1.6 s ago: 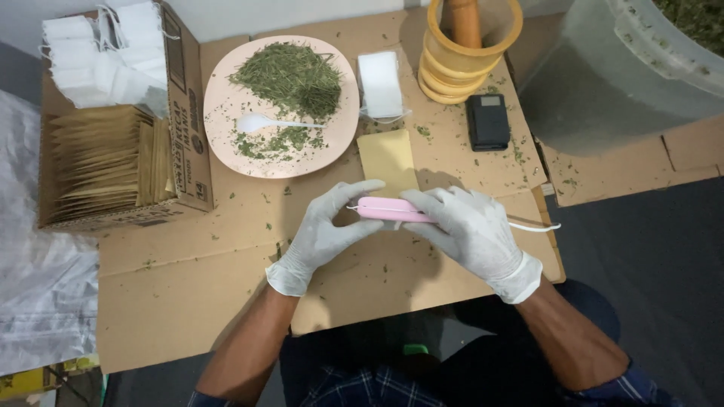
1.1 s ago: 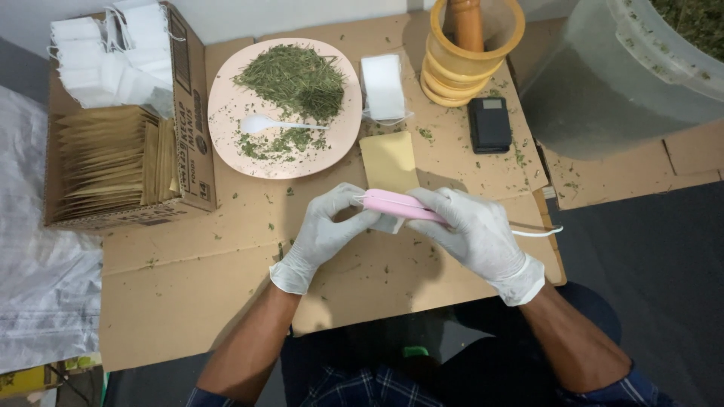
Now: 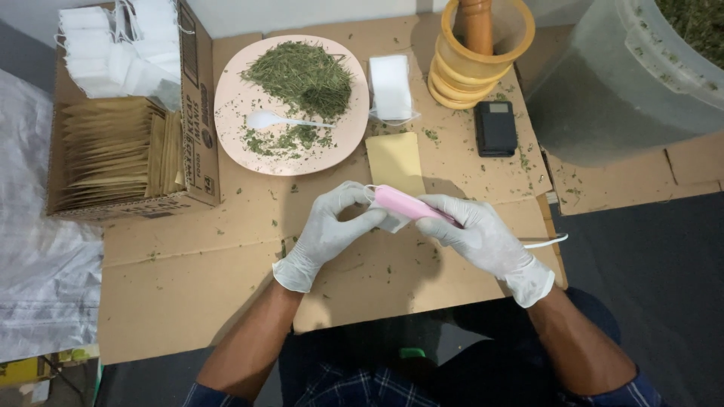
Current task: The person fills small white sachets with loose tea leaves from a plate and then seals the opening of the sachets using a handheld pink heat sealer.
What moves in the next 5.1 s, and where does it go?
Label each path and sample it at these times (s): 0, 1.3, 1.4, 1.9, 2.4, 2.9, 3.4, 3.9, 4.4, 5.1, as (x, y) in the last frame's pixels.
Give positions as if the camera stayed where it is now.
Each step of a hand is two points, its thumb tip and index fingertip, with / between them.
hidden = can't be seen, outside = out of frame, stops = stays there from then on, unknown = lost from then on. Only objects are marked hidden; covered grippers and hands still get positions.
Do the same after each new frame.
pink heat sealer: (428, 213) (429, 211) (431, 212) (431, 212) (430, 212) (430, 212) (452, 196) (487, 184) stops
filled white tea sachet: (390, 217) (390, 220) (387, 215) (385, 211) (386, 210) (392, 215) (389, 201) (375, 192) (354, 176) (337, 169)
left hand: (384, 218)/(376, 208) (384, 217)/(378, 213) (386, 220)/(381, 214) (390, 226)/(384, 219) (392, 230)/(390, 220) (381, 217)/(387, 214) (374, 210)/(381, 206) (364, 195)/(369, 195) (344, 179)/(349, 177) (328, 172)/(334, 174)
right hand: (419, 224)/(410, 203) (421, 221)/(411, 203) (422, 221)/(413, 201) (420, 222)/(413, 200) (421, 221)/(414, 201) (422, 220)/(416, 197) (441, 206)/(441, 166) (468, 190)/(492, 153) (460, 189)/(485, 154) (396, 208)/(399, 187)

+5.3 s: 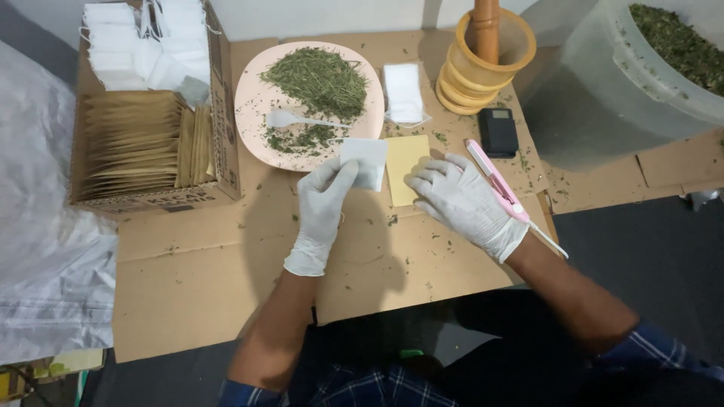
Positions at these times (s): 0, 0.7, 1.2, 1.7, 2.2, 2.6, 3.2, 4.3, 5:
filled white tea sachet: (362, 164) (359, 158) (366, 167) (390, 202) (386, 199) (386, 200) (395, 194) (388, 198) (453, 169)
kraft paper pouch: (408, 170) (408, 162) (417, 156) (406, 194) (383, 218) (386, 216) (394, 206) (393, 207) (376, 204)
left hand: (355, 167)/(359, 166) (351, 160)/(355, 156) (356, 167)/(361, 166) (382, 205)/(383, 201) (374, 206)/(375, 200) (376, 205)/(382, 202) (381, 201)/(389, 198) (379, 198)/(386, 195) (372, 203)/(379, 199)
right hand: (410, 204)/(412, 183) (421, 191)/(429, 184) (451, 154)/(453, 142) (432, 184)/(416, 154) (405, 205)/(386, 166) (391, 199)/(382, 170) (400, 197)/(389, 153) (401, 192)/(394, 180) (447, 150)/(440, 141)

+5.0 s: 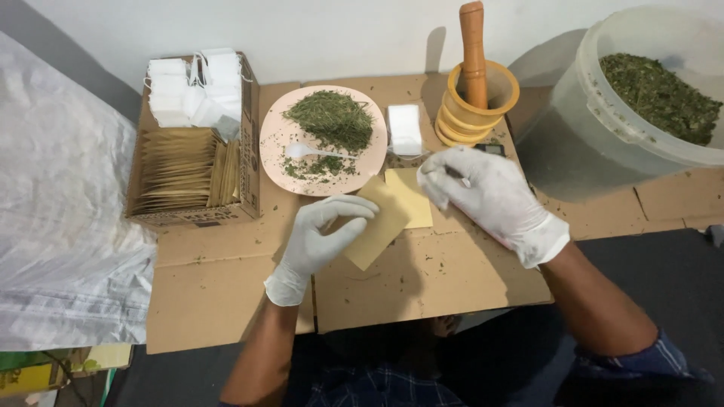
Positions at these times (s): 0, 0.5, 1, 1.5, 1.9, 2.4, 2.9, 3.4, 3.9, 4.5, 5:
filled white tea sachet: (437, 192) (411, 235) (404, 236) (406, 239) hidden hidden hidden hidden hidden hidden hidden
kraft paper pouch: (372, 223) (377, 222) (379, 208) (385, 219) (395, 214) (400, 211) (391, 222) (388, 235) (388, 232) (384, 238) (380, 228)
left hand: (367, 221)/(373, 218) (378, 214)/(367, 224) (395, 199)/(376, 208) (389, 200)/(374, 213) (392, 207)/(376, 218) (395, 213)/(381, 219) (406, 253)/(402, 173) (398, 275)/(404, 193) (403, 266)/(406, 192) (394, 263)/(399, 197) (395, 248)/(385, 201)
right hand: (430, 176)/(426, 169) (407, 214)/(411, 221) (390, 211)/(403, 214) (392, 217)/(394, 224) (400, 225)/(400, 212) (401, 221)/(407, 216) (405, 234)/(397, 232) (408, 245)/(383, 226) (395, 238)/(384, 222) (395, 243)/(392, 217) (395, 229)/(399, 216)

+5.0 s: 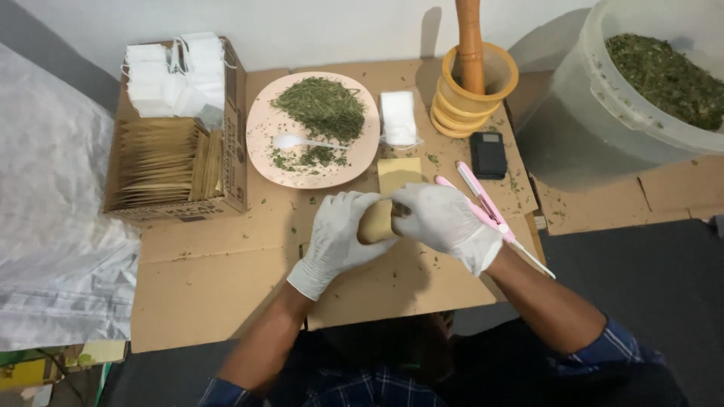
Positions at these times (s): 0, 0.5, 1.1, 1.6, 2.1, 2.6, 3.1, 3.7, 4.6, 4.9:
filled white tea sachet: hidden (398, 201) (399, 212) (393, 204) (385, 199) (372, 193) (369, 199) (366, 199) stops
kraft paper pouch: (377, 222) (366, 217) (368, 220) (369, 219) (368, 217) (359, 213) (357, 215) stops
left hand: (391, 242)/(381, 194) (389, 236)/(362, 191) (391, 247)/(367, 195) (391, 250)/(370, 186) (388, 244)/(364, 176) (387, 231)/(355, 175) (383, 224)/(352, 176) (378, 220)/(353, 184) (368, 213)/(349, 192) (372, 218)/(347, 191)
right hand: (392, 223)/(396, 210) (412, 200)/(407, 190) (416, 199)/(406, 195) (396, 205)/(401, 184) (383, 195)/(385, 174) (374, 212)/(373, 196) (377, 214)/(370, 205) (372, 224)/(363, 205) (369, 222)/(365, 209) (372, 213)/(363, 183)

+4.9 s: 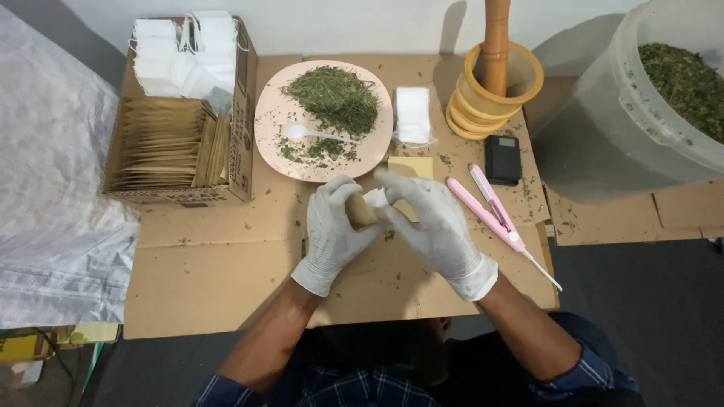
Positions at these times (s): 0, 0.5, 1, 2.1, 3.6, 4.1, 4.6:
kraft paper pouch: (361, 210) (360, 210) (359, 209) (362, 209) (385, 181) (388, 188) (378, 205)
left hand: (382, 215)/(358, 185) (383, 214)/(360, 185) (383, 214)/(360, 183) (376, 212)/(365, 180) (347, 195)/(336, 165) (350, 198)/(357, 183) (371, 216)/(372, 205)
right hand: (385, 211)/(378, 179) (381, 209)/(378, 197) (376, 223)/(376, 206) (366, 229)/(370, 202) (410, 207)/(390, 188) (405, 212)/(392, 193) (403, 233)/(377, 211)

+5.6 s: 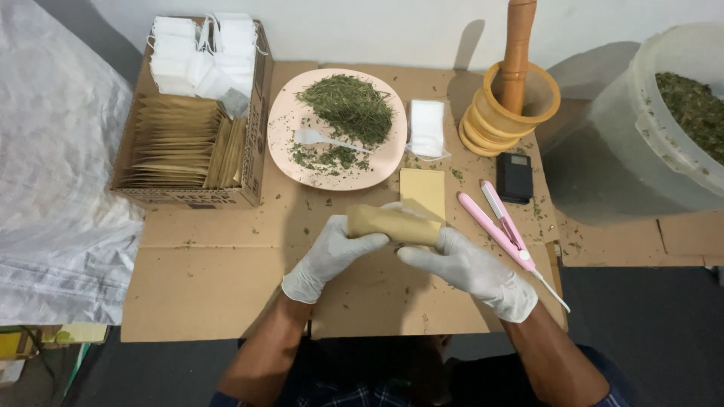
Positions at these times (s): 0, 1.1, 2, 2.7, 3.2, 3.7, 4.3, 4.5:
kraft paper pouch: (394, 225) (406, 216) (391, 207) (394, 228) (391, 252) (392, 254) (389, 264) (391, 261)
left hand: (395, 236)/(398, 227) (372, 223)/(384, 219) (373, 219)/(376, 206) (369, 225)/(382, 213) (389, 231)/(395, 229) (383, 224)/(391, 217) (385, 231)/(389, 230) (387, 228)/(394, 221)
right hand: (407, 248)/(380, 227) (415, 250)/(397, 219) (423, 218)/(415, 207) (419, 220)/(430, 235) (409, 232)/(420, 230) (411, 231)/(414, 227) (410, 244)/(410, 224) (418, 241)/(417, 241)

